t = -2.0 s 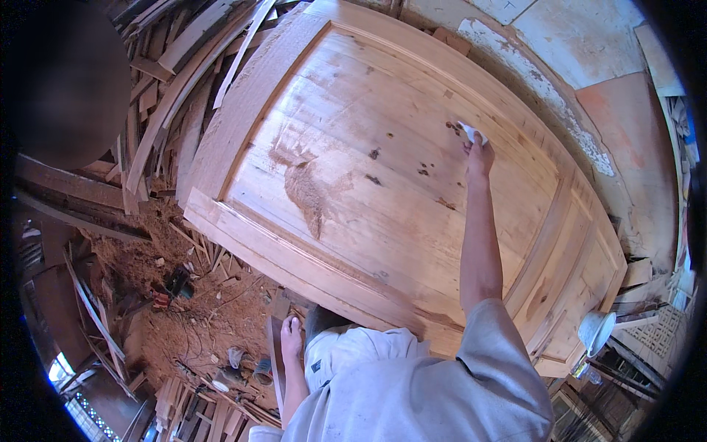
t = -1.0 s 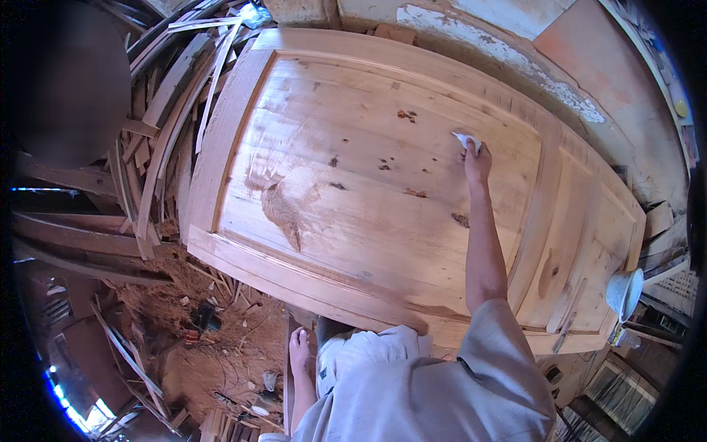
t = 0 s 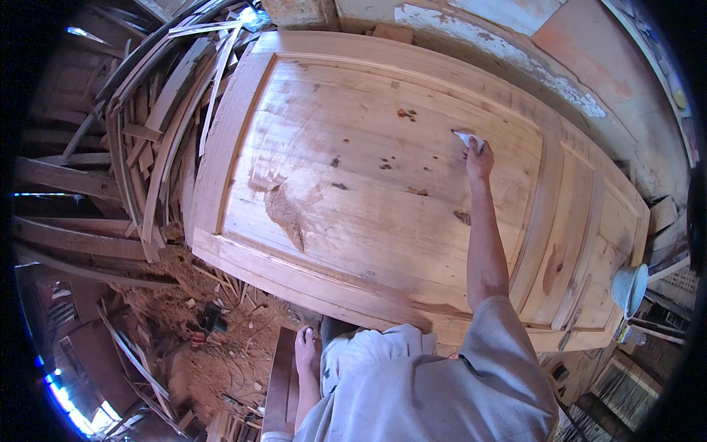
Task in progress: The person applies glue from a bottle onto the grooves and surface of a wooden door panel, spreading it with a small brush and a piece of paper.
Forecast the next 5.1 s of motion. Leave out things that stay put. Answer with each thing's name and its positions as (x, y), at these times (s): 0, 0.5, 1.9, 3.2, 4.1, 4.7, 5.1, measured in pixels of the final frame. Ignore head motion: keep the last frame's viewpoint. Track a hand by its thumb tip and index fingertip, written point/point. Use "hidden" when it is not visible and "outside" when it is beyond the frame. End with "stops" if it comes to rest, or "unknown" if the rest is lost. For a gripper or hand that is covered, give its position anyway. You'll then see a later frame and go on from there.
small white glue bottle: (468, 140) (470, 140) (490, 208) (391, 343) (400, 365) (425, 365) (459, 383)
left hand: (308, 330)/(309, 328) (308, 330)/(310, 327) (318, 333)/(318, 329) (277, 280)/(290, 276) (372, 291)/(374, 286) (414, 314)/(411, 305) (410, 316)/(404, 307)
right hand: (472, 137)/(471, 144) (471, 137)/(471, 144) (499, 209)/(487, 207) (395, 352)/(389, 344) (398, 373)/(394, 364) (425, 372)/(422, 363) (459, 391)/(456, 379)

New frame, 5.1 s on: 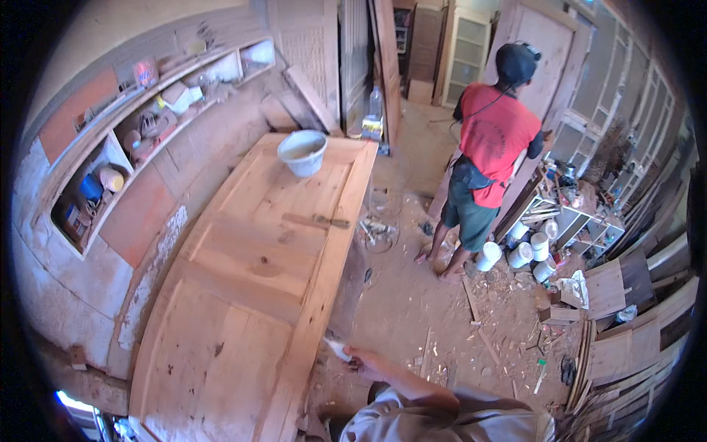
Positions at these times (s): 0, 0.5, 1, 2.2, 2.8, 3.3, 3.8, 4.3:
small white glue bottle: (339, 349) (371, 298) (361, 278) (299, 290) (285, 318) (236, 372) (233, 394) (237, 398)
left hand: (313, 385)/(314, 388) (345, 425)/(349, 428) (331, 405)/(336, 409) outside/(313, 432) outside outside outside outside
right hand: (346, 348)/(338, 351) (378, 295)/(372, 301) (366, 276)/(359, 281) (303, 286)/(300, 294) (286, 312)/(288, 319) (231, 367)/(234, 372) (231, 395)/(235, 395) (236, 400)/(240, 398)

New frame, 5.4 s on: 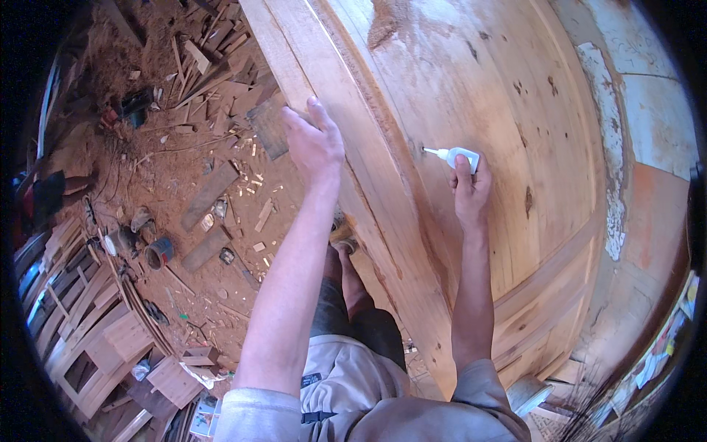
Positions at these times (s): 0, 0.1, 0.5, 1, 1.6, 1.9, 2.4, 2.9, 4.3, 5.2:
small white glue bottle: (460, 159) (459, 159) (460, 160) (451, 151) (450, 152) (450, 153) (453, 154) (463, 152) (379, 328) (240, 341)
putty knife with worn handle: hidden hidden hidden hidden hidden hidden hidden hidden (465, 368) (495, 184)
left hand: (314, 99)/(292, 109) (312, 99)/(288, 109) (312, 100)/(288, 110) (313, 101)/(290, 111) (314, 100)/(290, 111) (314, 100)/(288, 111) (317, 100)/(295, 111) (314, 98)/(292, 106) (387, 333)/(391, 322) (245, 337)/(244, 323)
right hand: (462, 155)/(456, 162) (461, 156)/(455, 163) (462, 156)/(456, 162) (452, 149)/(448, 154) (452, 148)/(447, 154) (449, 149)/(446, 155) (453, 149)/(449, 155) (464, 153)/(455, 152) (460, 385)/(463, 389) (490, 198)/(496, 198)

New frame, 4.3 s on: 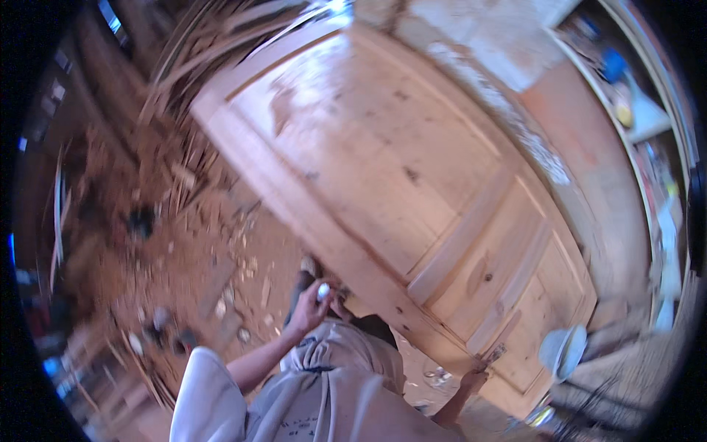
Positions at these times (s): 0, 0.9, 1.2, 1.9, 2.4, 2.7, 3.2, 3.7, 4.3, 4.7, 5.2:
small white glue bottle: (323, 292) (243, 347) (241, 349) (230, 331) (235, 337) (236, 339) (240, 337) (241, 337) stops
putty knife with worn handle: (489, 358) (354, 184) (379, 176) (332, 169) (328, 172) (331, 171) (326, 174) (325, 170) (325, 173) (335, 176) (347, 175)
left hand: (329, 294)/(331, 287) (245, 340)/(245, 334) (243, 343)/(244, 338) (231, 325)/(233, 320) (236, 331)/(237, 326) (236, 332)/(238, 328) (241, 330)/(242, 326) (241, 332)/(244, 327) (243, 331)/(244, 327) stops
right hand: (479, 367)/(486, 371) (348, 181)/(356, 180) (365, 188)/(371, 190) (320, 183)/(333, 189) (315, 184)/(331, 192) (318, 183)/(332, 191) (314, 187)/(329, 193) (314, 183)/(329, 190) (313, 184)/(328, 192) (320, 187)/(334, 196) (332, 189)/(345, 196)

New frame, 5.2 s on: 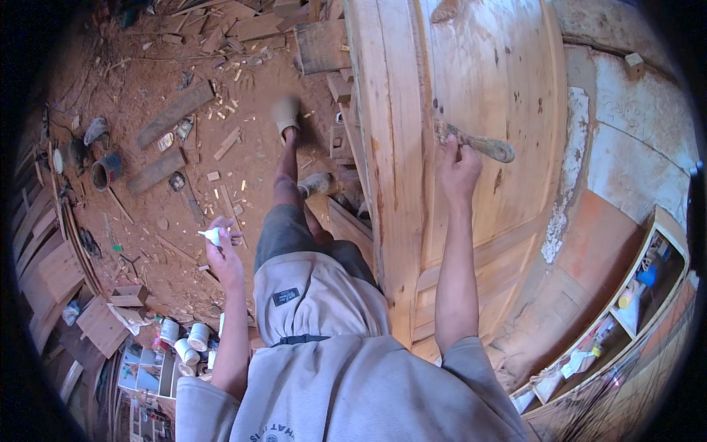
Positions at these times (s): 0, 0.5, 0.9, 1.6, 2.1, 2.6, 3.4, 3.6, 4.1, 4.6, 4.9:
small white glue bottle: (214, 235) (215, 235) (210, 231) (211, 234) (209, 234) (212, 232) (213, 232) (211, 232) (220, 226) (420, 219) (454, 211)
putty knife with worn handle: (476, 143) (477, 141) (477, 183) (470, 182) (470, 181) (467, 194) (465, 199) (477, 195) (476, 201) stops
left hand: (221, 230)/(221, 219) (222, 230)/(223, 219) (217, 226)/(217, 215) (218, 228)/(219, 217) (218, 227)/(218, 216) (220, 227)/(221, 216) (221, 227)/(221, 216) (220, 227)/(220, 216) (231, 222)/(232, 210) (427, 228)/(426, 211) (448, 239)/(440, 210)
right hand: (451, 139)/(450, 153) (450, 137)/(450, 152) (456, 174)/(452, 190) (449, 173)/(445, 178) (449, 173)/(445, 183) (446, 181)/(443, 184) (445, 186)/(442, 183) (455, 183)/(450, 187) (468, 200)/(459, 201) (430, 233)/(410, 220) (460, 217)/(446, 208)

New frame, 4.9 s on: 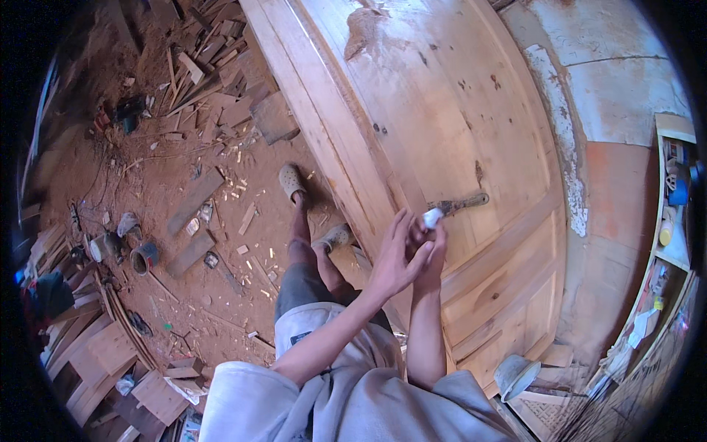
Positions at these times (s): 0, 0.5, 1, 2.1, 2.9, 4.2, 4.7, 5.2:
small white glue bottle: (432, 218) (431, 177) (427, 177) (426, 177) (426, 158) (408, 139) stops
left hand: (424, 245)/(412, 221) (249, 294)/(250, 295) (287, 272)/(288, 268) (269, 279)/(272, 277) (264, 281)/(267, 279) stops
right hand: (441, 222)/(423, 218) (437, 176)/(432, 174) (434, 174)/(429, 175) (432, 175)/(427, 174) (433, 157)/(427, 158) (411, 134)/(410, 139) stops

